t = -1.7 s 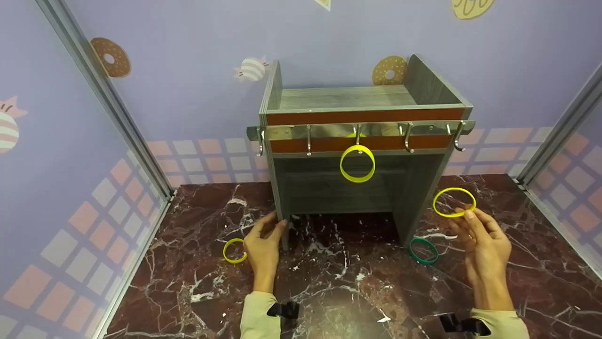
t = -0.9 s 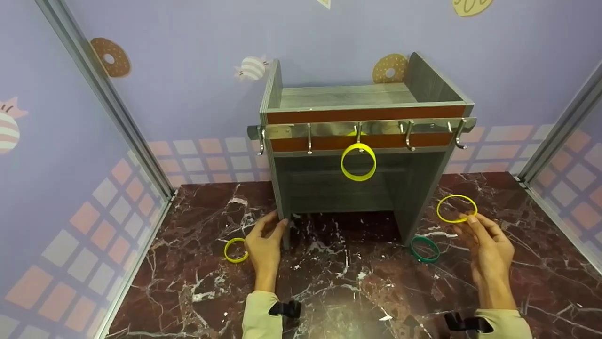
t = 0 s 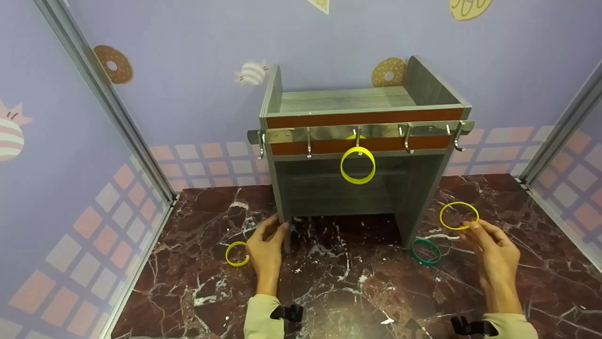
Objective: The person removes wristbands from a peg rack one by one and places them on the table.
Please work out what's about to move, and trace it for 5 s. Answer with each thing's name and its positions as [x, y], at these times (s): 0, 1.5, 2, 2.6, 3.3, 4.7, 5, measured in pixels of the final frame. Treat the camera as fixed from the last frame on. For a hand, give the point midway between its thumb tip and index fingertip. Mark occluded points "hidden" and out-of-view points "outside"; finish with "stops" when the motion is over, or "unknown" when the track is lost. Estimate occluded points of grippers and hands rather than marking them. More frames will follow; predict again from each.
yellow wristband: [459, 216] [460, 240] [457, 244] [455, 248] stops
right hand: [469, 218] [468, 237] [463, 241] [462, 245] [465, 248] [439, 204] [422, 198]

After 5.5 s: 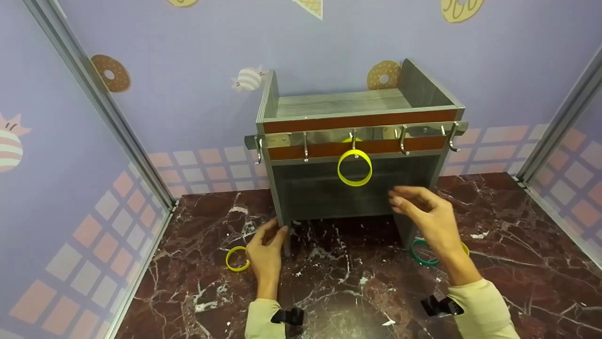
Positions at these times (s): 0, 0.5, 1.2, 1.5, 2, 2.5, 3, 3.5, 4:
yellow wristband: [355, 168] [355, 168] [354, 168] [356, 168] [356, 168] [357, 168] [366, 177] [389, 187] [418, 192]
right hand: [391, 192] [372, 183] [363, 176] [366, 173] [369, 168] [372, 168] [380, 176] [401, 188] [429, 194]

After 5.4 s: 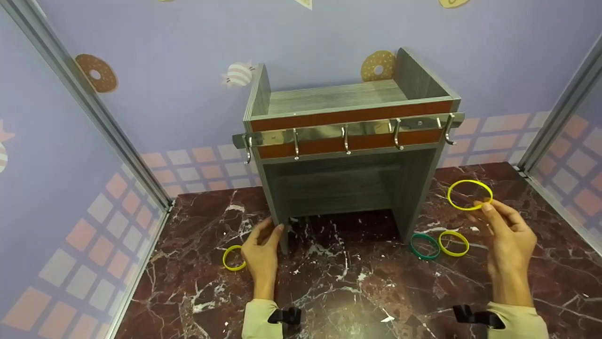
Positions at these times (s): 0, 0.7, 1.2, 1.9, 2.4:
yellow wristband: [469, 195] [488, 210] [490, 223] [484, 235] [482, 239]
right hand: [481, 198] [496, 213] [498, 225] [492, 236] [488, 238]

